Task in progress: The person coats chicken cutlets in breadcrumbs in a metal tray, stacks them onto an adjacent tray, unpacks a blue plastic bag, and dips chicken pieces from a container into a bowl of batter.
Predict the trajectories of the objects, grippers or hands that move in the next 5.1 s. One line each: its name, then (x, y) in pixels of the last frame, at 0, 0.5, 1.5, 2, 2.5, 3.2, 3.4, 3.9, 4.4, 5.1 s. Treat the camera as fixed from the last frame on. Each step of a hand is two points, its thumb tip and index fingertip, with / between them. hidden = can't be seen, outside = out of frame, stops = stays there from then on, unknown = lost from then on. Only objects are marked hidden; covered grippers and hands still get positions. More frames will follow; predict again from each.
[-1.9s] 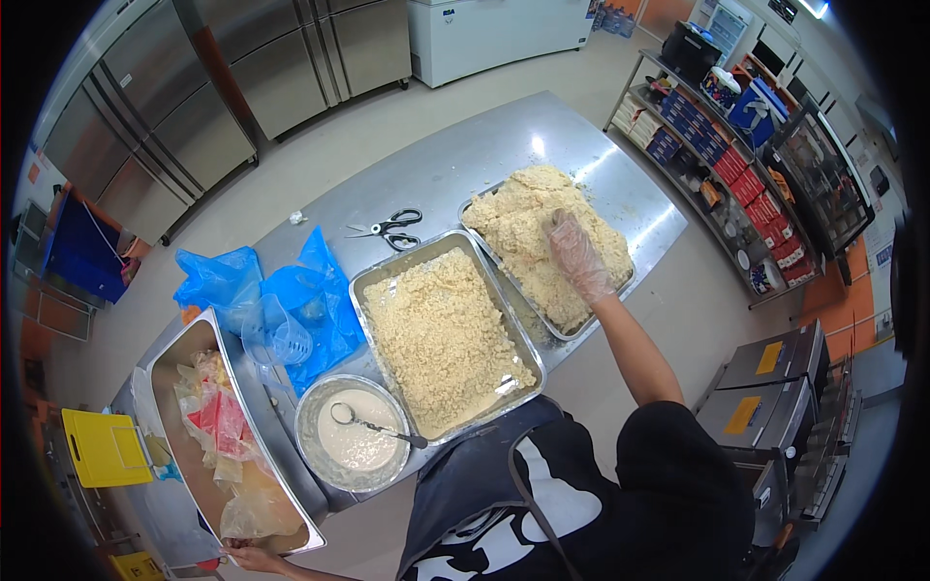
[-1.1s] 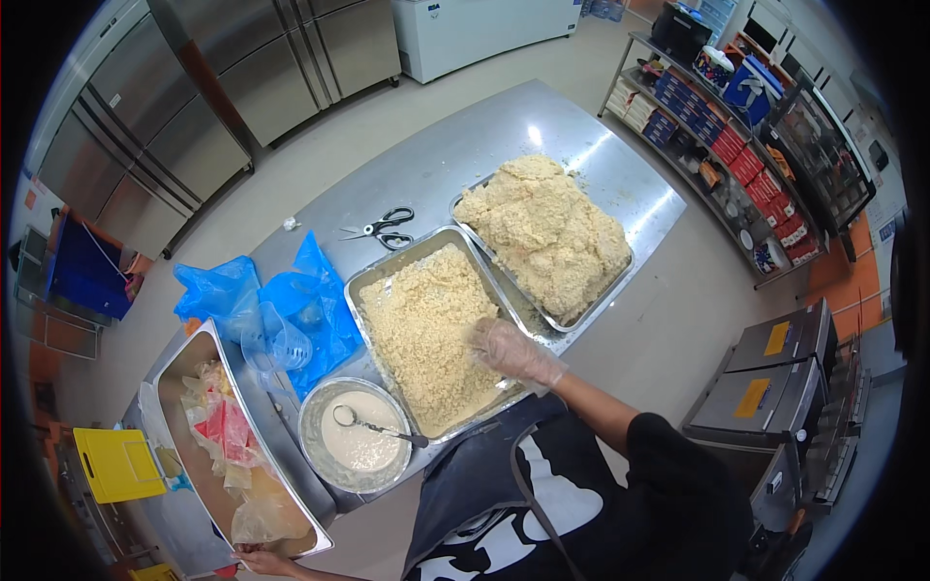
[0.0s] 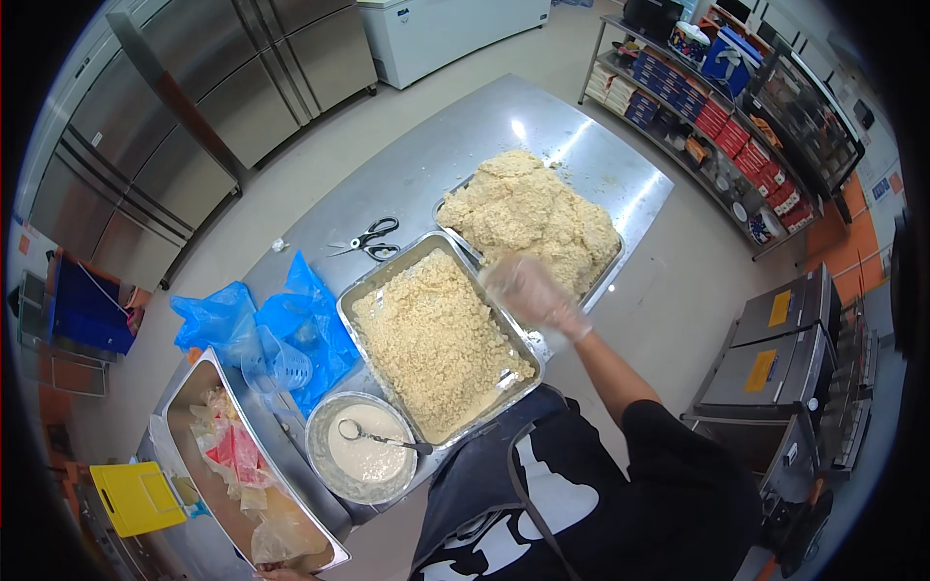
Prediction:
raw chicken piece: hidden hidden hidden hidden hidden hidden hidden (270, 471) (287, 495) (230, 523)
clear plastic bag with white label: (285, 530) (285, 530) (284, 541) (280, 520) (296, 527) (296, 529) (294, 536) (270, 529) (279, 545) (275, 567)
left hand: (253, 566)/(259, 554) (268, 561)/(256, 562) (257, 566)/(273, 555) (261, 545)/(267, 546) (256, 548)/(267, 550) (253, 549)/(266, 549) (256, 549)/(271, 549) (258, 525)/(263, 528) (258, 531)/(260, 529) (271, 538)/(267, 545)
right hand: (501, 276)/(508, 287) (481, 335)/(470, 315) (298, 506)/(291, 513) (301, 503)/(291, 498) (308, 493)/(308, 491) (321, 489)/(315, 490) (310, 491)/(307, 487) (283, 485)/(275, 483) (300, 509)/(293, 508) (209, 511)/(218, 517)

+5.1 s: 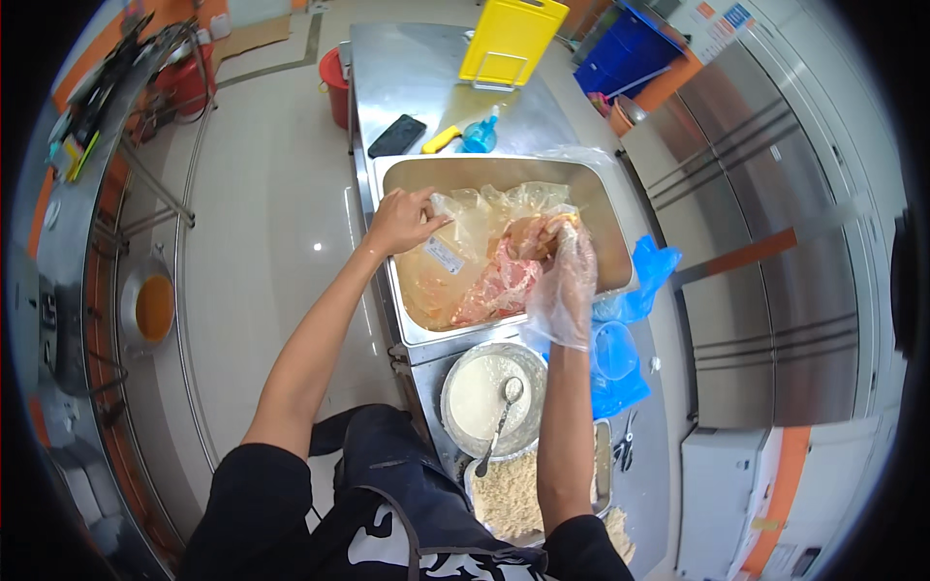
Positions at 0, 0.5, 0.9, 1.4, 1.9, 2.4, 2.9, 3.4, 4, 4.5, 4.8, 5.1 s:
raw chicken piece: (538, 237) (548, 378) (488, 401) (488, 401) (478, 395) (483, 393) (490, 386) (471, 391) (480, 397) (497, 416) (529, 436) (553, 481)
clear plastic bag with white label: (452, 244) (459, 237) (482, 228) stops
long metal spoon: (500, 426) (500, 426) (498, 435) (528, 415) (531, 426) stops
left hand: (444, 216)/(434, 198) (447, 197)/(434, 181) (447, 197)/(435, 185) (445, 192)/(433, 187) (440, 189)/(429, 185) (441, 186)/(430, 185) (441, 188)/(427, 186) (439, 187)/(425, 189) (442, 188)/(428, 187) (431, 178)/(420, 181) (434, 182)/(423, 183) (427, 177)/(418, 176)
right hand: (562, 220)/(551, 226) (565, 373)/(563, 371) (505, 398)/(513, 389) (524, 425)/(523, 423) (486, 381)/(485, 382) (495, 371)/(499, 375) (480, 403)/(482, 403) (484, 359)/(486, 356) (481, 408)/(483, 408) (497, 421)/(502, 416) (525, 450)/(548, 429) (554, 501)/(581, 481)

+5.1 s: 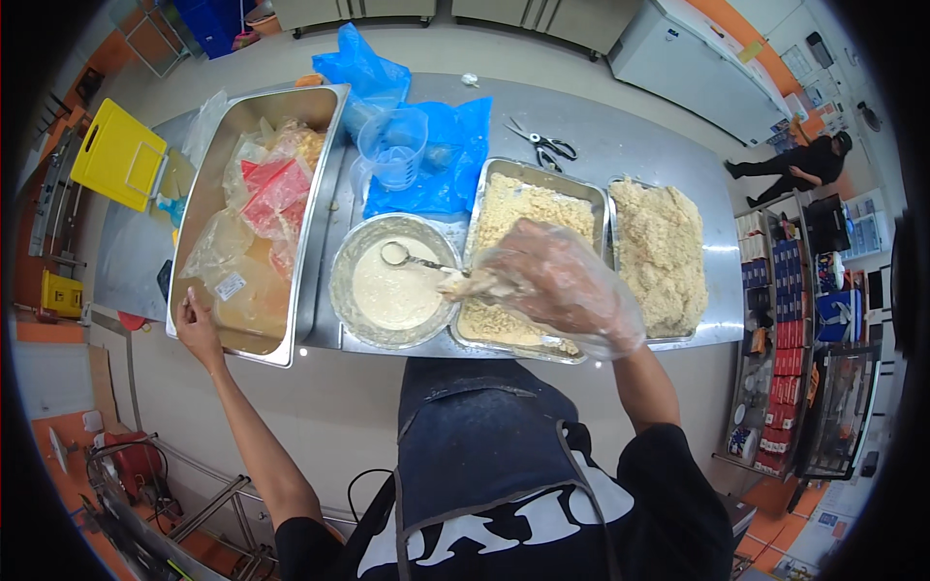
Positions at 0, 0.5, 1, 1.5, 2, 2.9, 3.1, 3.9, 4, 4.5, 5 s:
raw chicken piece: (477, 286) (544, 280) (544, 280) (544, 280) hidden hidden hidden hidden hidden hidden hidden
right hand: (504, 296)/(488, 256) (546, 256)/(543, 226) (504, 253)/(511, 205) (561, 248)/(561, 223) (572, 284)/(564, 248) (519, 194)/(518, 177) (497, 215)/(494, 190) (526, 238)/(528, 211) (536, 251)/(534, 224) (580, 296)/(580, 276) (537, 332)/(565, 323)

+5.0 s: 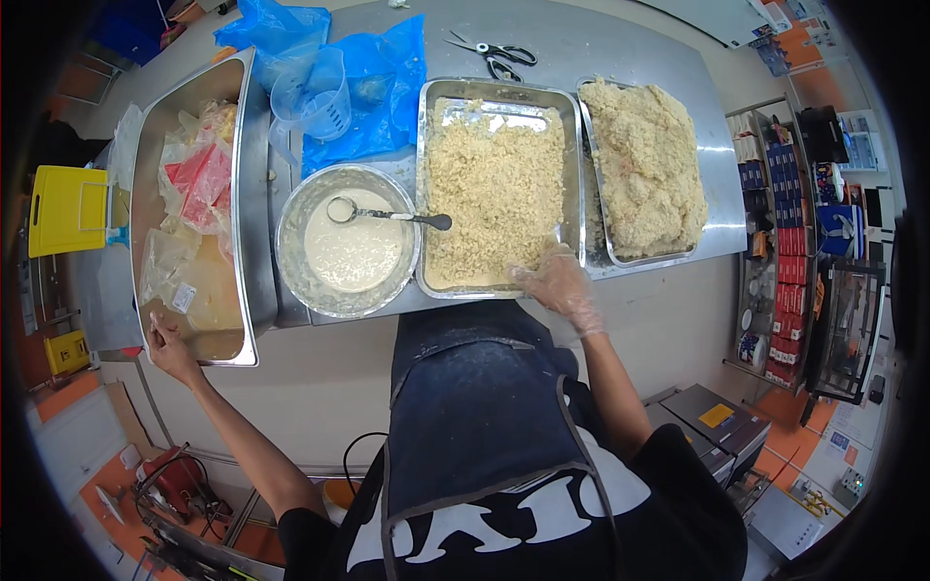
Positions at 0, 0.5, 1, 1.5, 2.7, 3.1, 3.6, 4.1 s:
right hand: (519, 264)/(549, 248) (530, 247)/(545, 224) (465, 265)/(466, 226) (459, 272)/(439, 240) (526, 262)/(544, 240) (474, 280)/(498, 235) (456, 271)/(459, 232) (515, 227)/(512, 197)

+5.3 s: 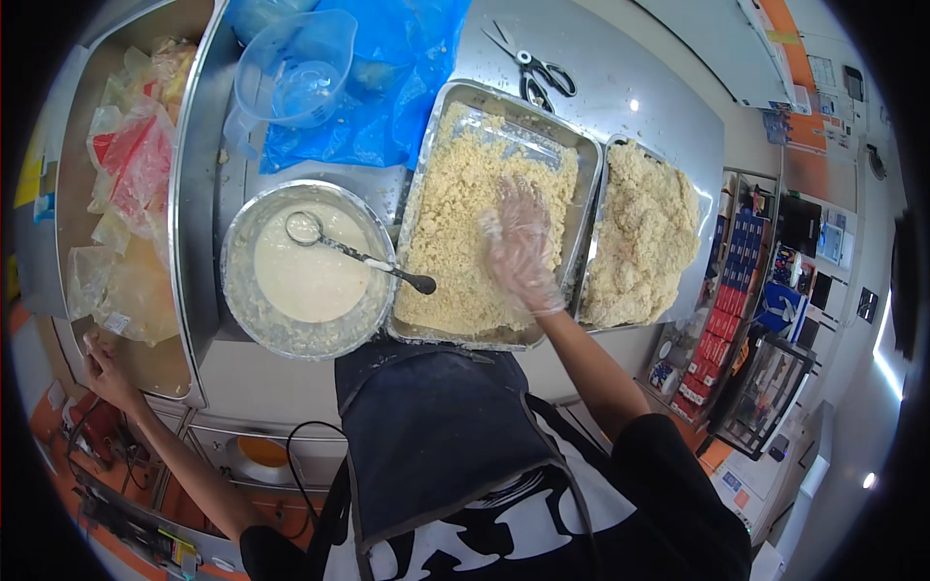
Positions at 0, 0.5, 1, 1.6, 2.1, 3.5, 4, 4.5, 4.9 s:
left hand: (92, 335)/(98, 331) (84, 353)/(93, 347) (87, 349)/(95, 338) (81, 353)/(92, 340) (79, 362)/(102, 360) (86, 315)/(95, 308) stops
right hand: (483, 221)/(508, 173) (480, 214)/(513, 172) (506, 203)/(522, 164) (495, 194)/(524, 153) (454, 219)/(505, 171) (527, 243)/(523, 184) (517, 273)/(535, 221) (513, 260)/(522, 231) (461, 315)/(508, 272)

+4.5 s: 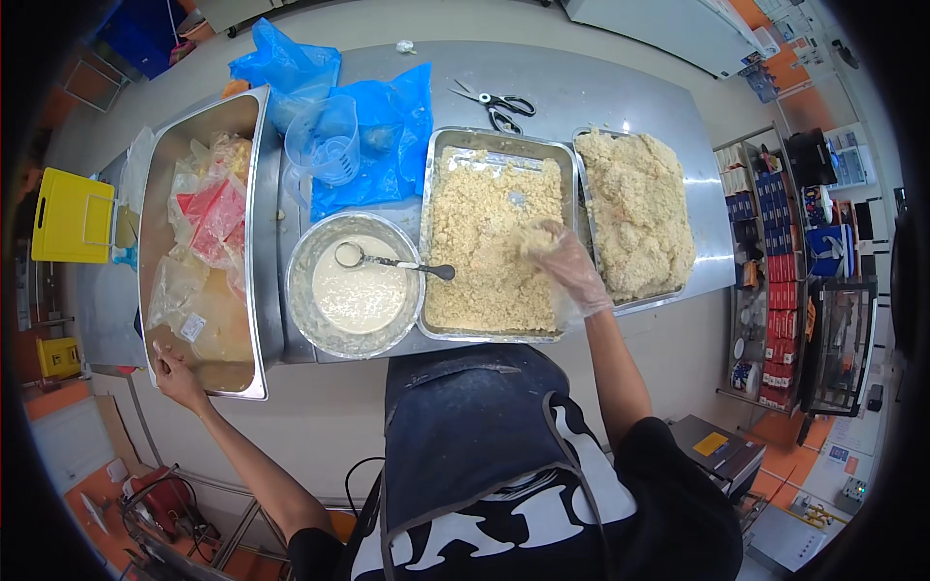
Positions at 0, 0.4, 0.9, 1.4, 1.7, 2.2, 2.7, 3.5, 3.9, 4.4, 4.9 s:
left hand: (157, 339)/(166, 342) (156, 337)/(167, 342) (157, 340)/(167, 344) (160, 345)/(169, 349) (160, 353)/(171, 356) (155, 372)/(165, 375) (157, 367)/(168, 363) (160, 348)/(172, 348) (155, 344)/(167, 346) stops
right hand: (521, 250)/(528, 231) (498, 320)/(531, 274) (513, 266)/(523, 240) (473, 213)/(477, 178) (467, 204)/(472, 172) (464, 217)/(477, 176) (468, 206)/(484, 171) (479, 220)/(500, 184) (504, 239)/(496, 207) (519, 249)/(508, 213) (526, 247)/(519, 198)

